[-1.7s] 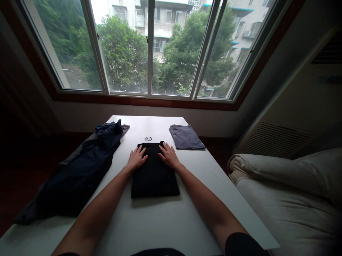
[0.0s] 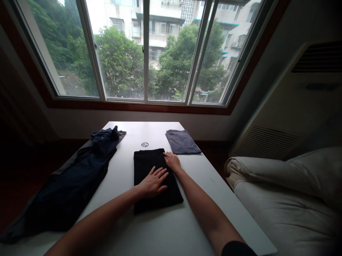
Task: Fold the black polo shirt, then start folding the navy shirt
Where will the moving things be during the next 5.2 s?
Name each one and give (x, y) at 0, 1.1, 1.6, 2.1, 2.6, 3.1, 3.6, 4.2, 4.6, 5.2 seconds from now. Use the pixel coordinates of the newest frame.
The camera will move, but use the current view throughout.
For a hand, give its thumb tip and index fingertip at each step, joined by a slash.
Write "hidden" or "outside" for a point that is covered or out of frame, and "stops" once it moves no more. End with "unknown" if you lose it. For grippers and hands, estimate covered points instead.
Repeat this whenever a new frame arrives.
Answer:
black polo shirt: (155, 176) (154, 175) (155, 174) (153, 169) (153, 170) (150, 169) (148, 165) (151, 164) stops
left hand: (168, 189)/(171, 176) (166, 222)/(176, 208) (166, 218)/(175, 206) (159, 213)/(170, 202) (148, 175)/(149, 164) (141, 168)/(139, 159) (136, 164)/(136, 158) (149, 176)/(149, 166) stops
right hand: (166, 157)/(164, 153) (159, 160)/(160, 153) (158, 161)/(158, 154) (155, 164)/(152, 158) (152, 166)/(151, 160) (152, 165)/(155, 156) (144, 172)/(143, 164) (155, 163)/(155, 156) (153, 163)/(154, 155) (164, 157)/(165, 155)

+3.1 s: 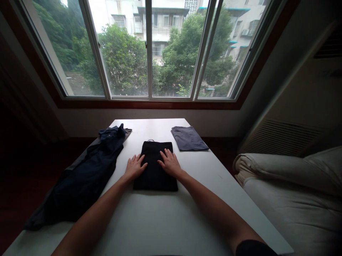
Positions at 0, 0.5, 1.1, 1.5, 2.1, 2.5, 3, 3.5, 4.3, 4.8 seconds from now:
left hand: (147, 164)/(145, 156) (142, 160)/(142, 155) (155, 172)/(156, 162) (156, 174)/(157, 164) (155, 174)/(157, 165) (155, 174)/(156, 165) (155, 174)/(157, 165) (155, 174)/(156, 165) (155, 174)/(156, 165) (157, 176)/(160, 168)
right hand: (158, 162)/(160, 152) (150, 169)/(149, 160) (161, 159)/(161, 152) (159, 160)/(160, 152) (170, 154)/(171, 152) (169, 151)/(168, 150) (169, 154)/(170, 151) (168, 153)/(168, 148) (165, 155)/(164, 154) (166, 154)/(164, 154)

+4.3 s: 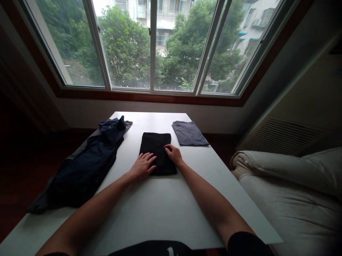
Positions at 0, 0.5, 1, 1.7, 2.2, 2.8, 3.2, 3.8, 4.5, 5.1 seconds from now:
black polo shirt: (158, 152) (158, 153) (158, 153) (159, 162) (160, 171) (160, 167) (161, 167) (155, 159) (156, 158) (156, 155)
left hand: (156, 166)/(157, 157) (157, 168)/(161, 161) (160, 174)/(158, 171) (163, 189)/(162, 188) (164, 200)/(163, 198) (167, 186)/(167, 184) (168, 194)/(173, 172) (147, 157)/(146, 151) (146, 159)/(143, 151) (140, 177)/(149, 172)
right hand: (166, 148)/(164, 147) (167, 148)/(165, 147) (171, 146)/(169, 145) (167, 148)/(165, 148) (150, 163)/(146, 156) (157, 150)/(154, 147) (168, 141)/(165, 141) (166, 145)/(167, 142) (167, 144)/(165, 144) (159, 176)/(157, 169)

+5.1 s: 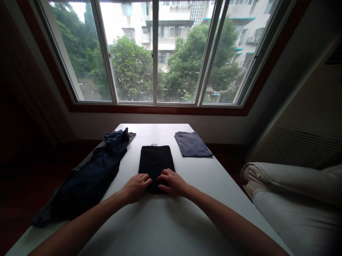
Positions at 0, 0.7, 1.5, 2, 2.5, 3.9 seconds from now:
black polo shirt: (157, 167) (155, 163) (184, 173) (196, 119) (194, 140) (191, 142)
navy button-up shirt: (99, 167) (99, 167) (99, 167) (99, 167) (99, 167) (149, 176)
left hand: (141, 190)/(150, 186) (140, 182)/(147, 180) (164, 121)/(163, 126) (187, 127)/(189, 128) (178, 157)/(179, 158) (160, 176)/(164, 174)
right hand: (160, 189)/(158, 182) (176, 184)/(167, 179) (193, 123)/(193, 125) (211, 125)/(210, 124) (191, 151)/(190, 146) (162, 152)/(163, 151)

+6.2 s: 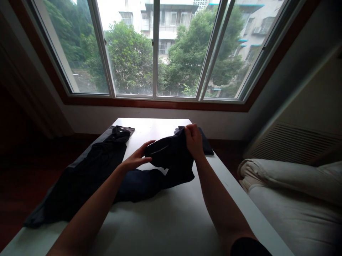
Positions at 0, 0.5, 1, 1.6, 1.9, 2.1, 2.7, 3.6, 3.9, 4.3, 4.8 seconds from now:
navy button-up shirt: (166, 166) (175, 167) (158, 165) (156, 164) (155, 164) (154, 166) (153, 168) (153, 169) (154, 167) stops
right hand: (186, 128)/(185, 130) (190, 130)/(189, 132) (190, 129)/(192, 129) (185, 131)/(185, 133) (179, 134)/(177, 135) (173, 141)/(173, 137) (169, 153)/(169, 146) (169, 154)/(171, 152) (170, 148)/(169, 146) (174, 139)/(178, 141) (176, 138)/(180, 139)

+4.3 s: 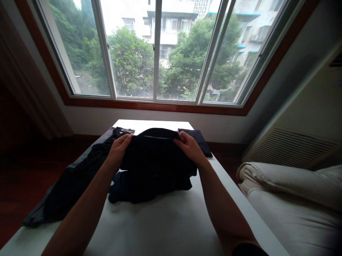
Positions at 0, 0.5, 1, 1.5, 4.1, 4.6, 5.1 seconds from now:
navy button-up shirt: (155, 166) (156, 165) (156, 166) (153, 166) (155, 127) (151, 163) (148, 191)
left hand: (133, 136)/(136, 137) (136, 138)/(137, 138) (142, 148)/(142, 144) (134, 141)/(135, 145) outside/(6, 5) unknown
right hand: (174, 140)/(178, 142) (176, 139)/(179, 140) (177, 138)/(180, 139) (169, 141)/(169, 142) outside/(294, 5) unknown

